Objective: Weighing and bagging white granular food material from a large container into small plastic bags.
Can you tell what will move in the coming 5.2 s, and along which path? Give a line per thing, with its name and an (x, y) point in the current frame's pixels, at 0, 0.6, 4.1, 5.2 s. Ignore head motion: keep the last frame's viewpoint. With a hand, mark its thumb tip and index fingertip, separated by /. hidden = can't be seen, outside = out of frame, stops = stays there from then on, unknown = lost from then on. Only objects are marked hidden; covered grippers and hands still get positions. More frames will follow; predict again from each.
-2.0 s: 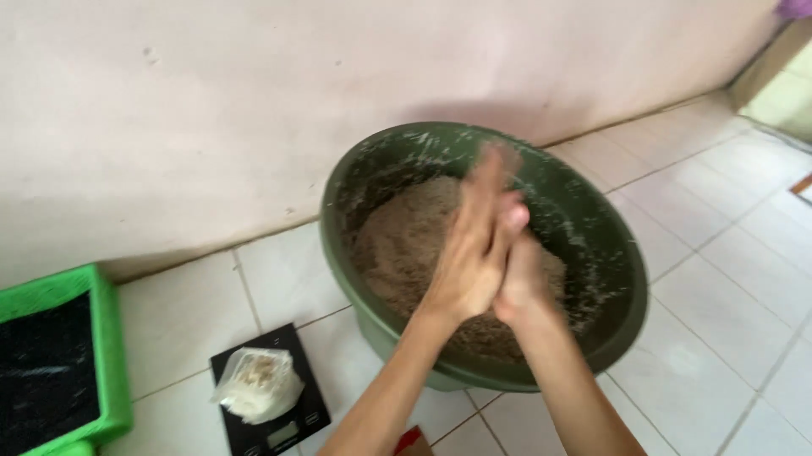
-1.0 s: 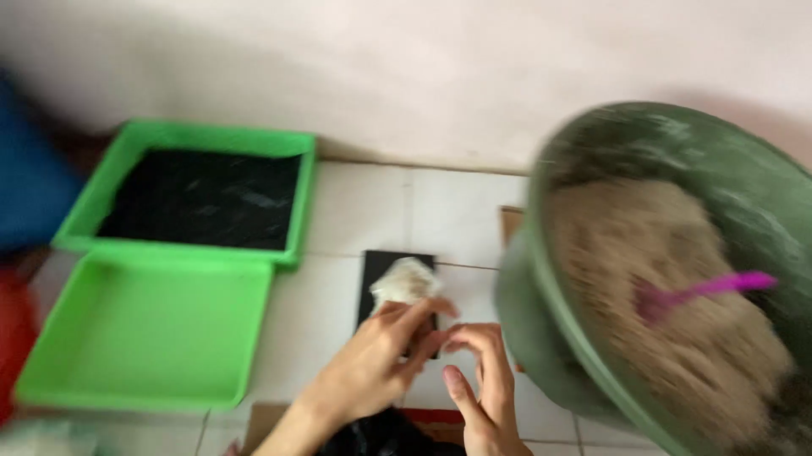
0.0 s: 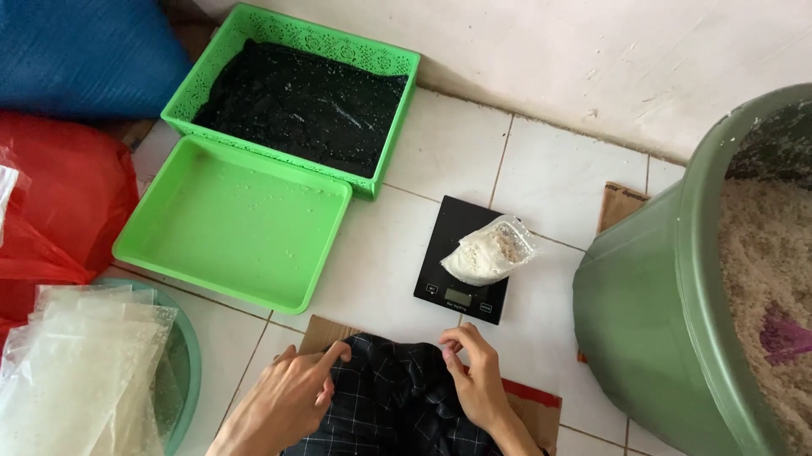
left hand: (323, 388)/(348, 353) outside/(370, 429) (688, 320)/(721, 300) (460, 245)/(467, 246)

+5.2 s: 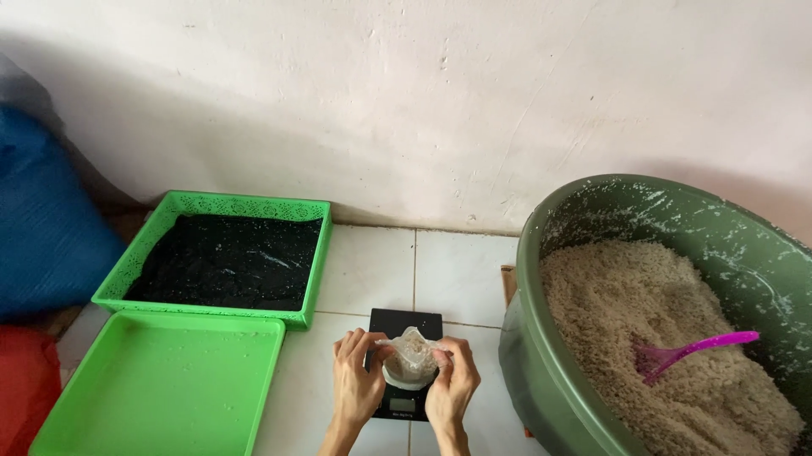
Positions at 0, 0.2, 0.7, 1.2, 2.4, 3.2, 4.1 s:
left hand: (383, 349)/(389, 348) (380, 349)/(387, 346) (386, 361)/(395, 343) (392, 349)/(397, 354) (396, 334)/(396, 341) (399, 338)/(402, 343) (385, 352)/(403, 351)
right hand: (445, 362)/(437, 349) (445, 350)/(442, 349) (429, 355)/(426, 345) (437, 363)/(429, 357) (452, 354)/(434, 344) (450, 346)/(440, 341) (442, 359)/(427, 348)

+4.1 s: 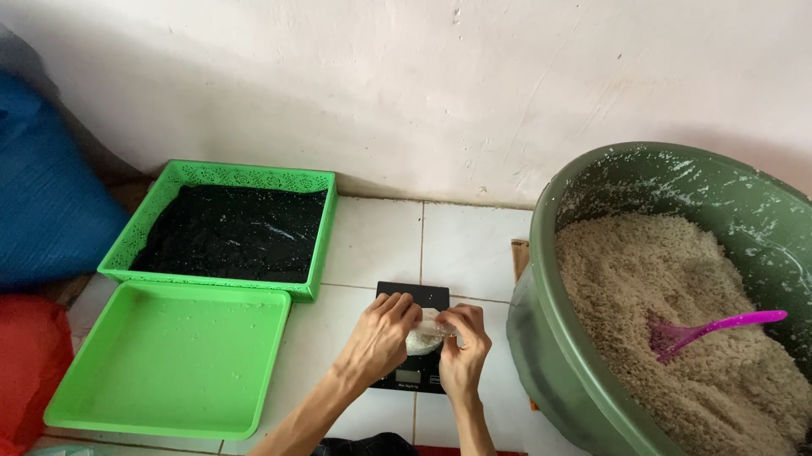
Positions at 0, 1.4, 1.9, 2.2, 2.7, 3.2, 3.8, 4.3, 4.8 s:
left hand: (392, 325)/(411, 325) (404, 325)/(414, 322) (407, 324)/(410, 326) (408, 324)/(414, 322) (406, 330)/(412, 327) (408, 330)/(408, 326) (396, 326)/(398, 324) (392, 321)/(387, 322) (391, 321)/(388, 321)
right hand: (451, 332)/(435, 321) (437, 323)/(437, 323) (439, 329)/(436, 323) (438, 322)/(437, 323) (444, 331)/(438, 327) (443, 324)/(436, 323) (442, 324)/(445, 321) (453, 328)/(448, 327) (457, 334)/(457, 326)

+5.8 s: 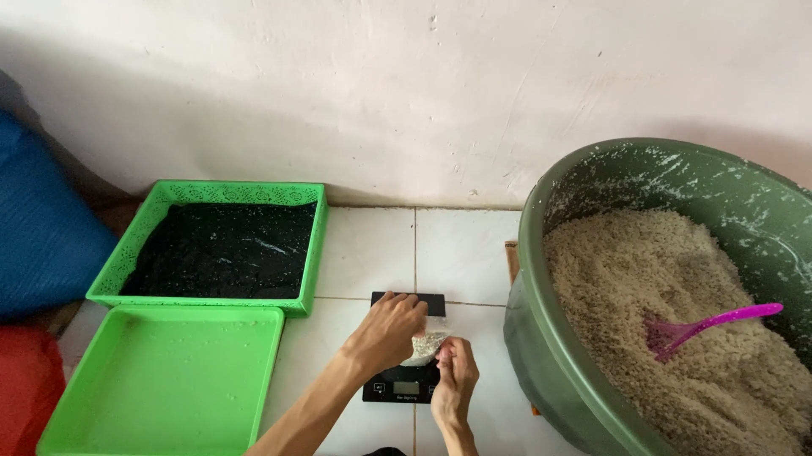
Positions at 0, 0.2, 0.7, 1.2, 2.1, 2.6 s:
small clear plastic bag filled with white granules: (425, 345) (428, 342) (382, 324) (422, 342) stops
left hand: (399, 329)/(415, 327) (408, 329)/(419, 325) (438, 334)/(442, 320) (409, 330)/(412, 323) (393, 340)/(392, 321) (393, 330)/(388, 327)
right hand: (449, 347)/(439, 348) (445, 347)/(437, 346) (449, 349)/(438, 345) (445, 348)/(438, 354) (459, 346)/(452, 353) (461, 354)/(456, 359)

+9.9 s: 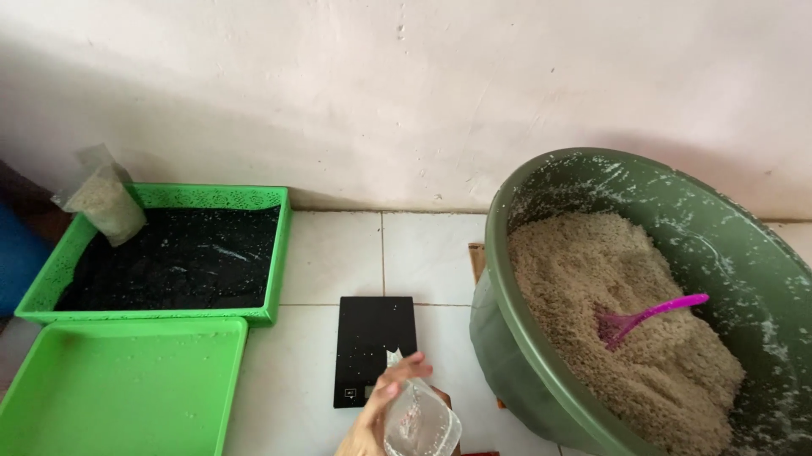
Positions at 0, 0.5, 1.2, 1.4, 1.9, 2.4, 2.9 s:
small empty clear plastic bag: (417, 417) (407, 392) (433, 320) (485, 253) (708, 202) (612, 235) (592, 263)
magenta plastic scoop: (639, 318) (639, 318) (629, 329) (645, 324) (686, 291) (704, 295) (697, 327)
left hand: outside/(395, 384) (445, 423)/(405, 348) (461, 381)/(431, 282) (511, 316)/(477, 214) (713, 258)/(773, 159) (625, 261)/(630, 208) (612, 296)/(621, 243)
right hand: (419, 413)/(422, 389) (473, 436)/(480, 410) (664, 318)/(668, 315) (691, 322)/(705, 318) (708, 294)/(733, 310) (732, 299)/(755, 315) (730, 333)/(757, 336)

